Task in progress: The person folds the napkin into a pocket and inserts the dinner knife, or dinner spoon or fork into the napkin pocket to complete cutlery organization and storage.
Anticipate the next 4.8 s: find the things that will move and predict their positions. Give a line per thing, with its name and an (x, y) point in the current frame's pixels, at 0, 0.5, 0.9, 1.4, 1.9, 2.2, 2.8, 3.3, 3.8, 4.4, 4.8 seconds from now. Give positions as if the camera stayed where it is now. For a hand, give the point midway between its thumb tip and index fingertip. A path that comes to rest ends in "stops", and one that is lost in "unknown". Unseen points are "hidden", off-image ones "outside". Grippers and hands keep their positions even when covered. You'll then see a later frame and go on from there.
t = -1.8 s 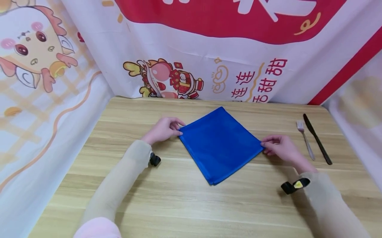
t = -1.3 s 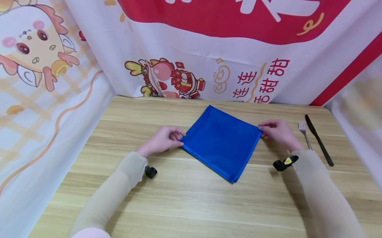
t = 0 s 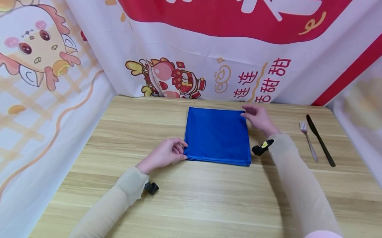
left hand: (184, 152) (188, 136) (201, 132) (218, 136) (233, 151) (239, 158) (240, 159) (242, 156) (242, 156) (238, 155) (231, 145)
right hand: (239, 110) (245, 107) (251, 112) (257, 129) (254, 149) (252, 156) (248, 157) stops

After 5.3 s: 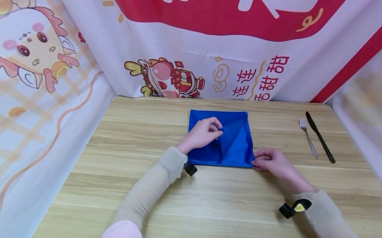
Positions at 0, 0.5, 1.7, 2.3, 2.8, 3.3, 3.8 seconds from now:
left hand: (219, 130) (208, 116) (192, 105) (189, 109) (185, 108) (182, 119) (183, 145)
right hand: (250, 158) (250, 158) (250, 158) (250, 158) (254, 151) (263, 128) (256, 108)

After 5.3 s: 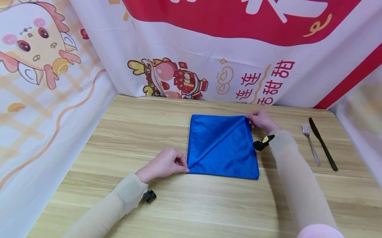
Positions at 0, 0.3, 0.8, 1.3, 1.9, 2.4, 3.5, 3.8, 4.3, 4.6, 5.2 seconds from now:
left hand: (185, 170) (184, 171) (184, 171) (181, 171) (184, 171) (189, 130) (192, 112) (194, 115) (195, 118) stops
right hand: (244, 118) (246, 118) (246, 115) (245, 121) (245, 116) (242, 109) (197, 161) (187, 172) (184, 175) (184, 173) (184, 171)

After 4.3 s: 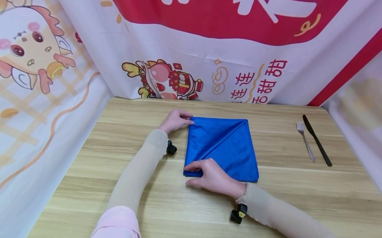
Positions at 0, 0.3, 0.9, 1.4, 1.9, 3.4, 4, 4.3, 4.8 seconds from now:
blue cloth napkin: (220, 148) (221, 148) (221, 148) (220, 148) (222, 146) (181, 132) (181, 136) (197, 139) (206, 143)
left hand: (191, 119) (191, 119) (191, 119) (190, 120) (191, 118) (162, 91) (179, 86) (199, 99) (218, 112)
right hand: (182, 176) (181, 174) (181, 172) (183, 174) (189, 173) (185, 167) (198, 151) (218, 156) (236, 166)

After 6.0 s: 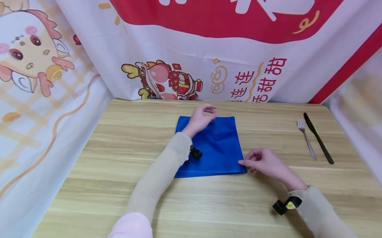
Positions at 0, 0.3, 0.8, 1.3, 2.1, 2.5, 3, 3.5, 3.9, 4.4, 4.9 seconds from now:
blue cloth napkin: (210, 145) (207, 146) (209, 146) (209, 147) (211, 146) (211, 146) (211, 146) (211, 146) (212, 146) (216, 144) (218, 144)
left hand: (213, 111) (187, 109) (181, 119) (181, 118) (182, 118) (182, 117) (180, 117) (181, 118) (181, 120) (176, 129) (177, 148)
right hand: (240, 162) (238, 166) (243, 169) (237, 127) (232, 114) (238, 126) (243, 151) (243, 163) (245, 163) (252, 144) (249, 125)

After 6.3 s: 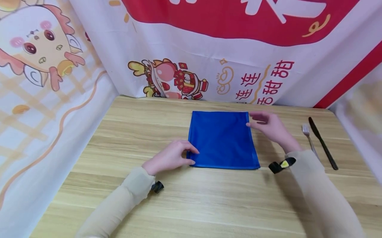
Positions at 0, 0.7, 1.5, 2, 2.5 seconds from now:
right hand: (245, 118) (243, 160) (242, 165) (242, 161) (243, 158)

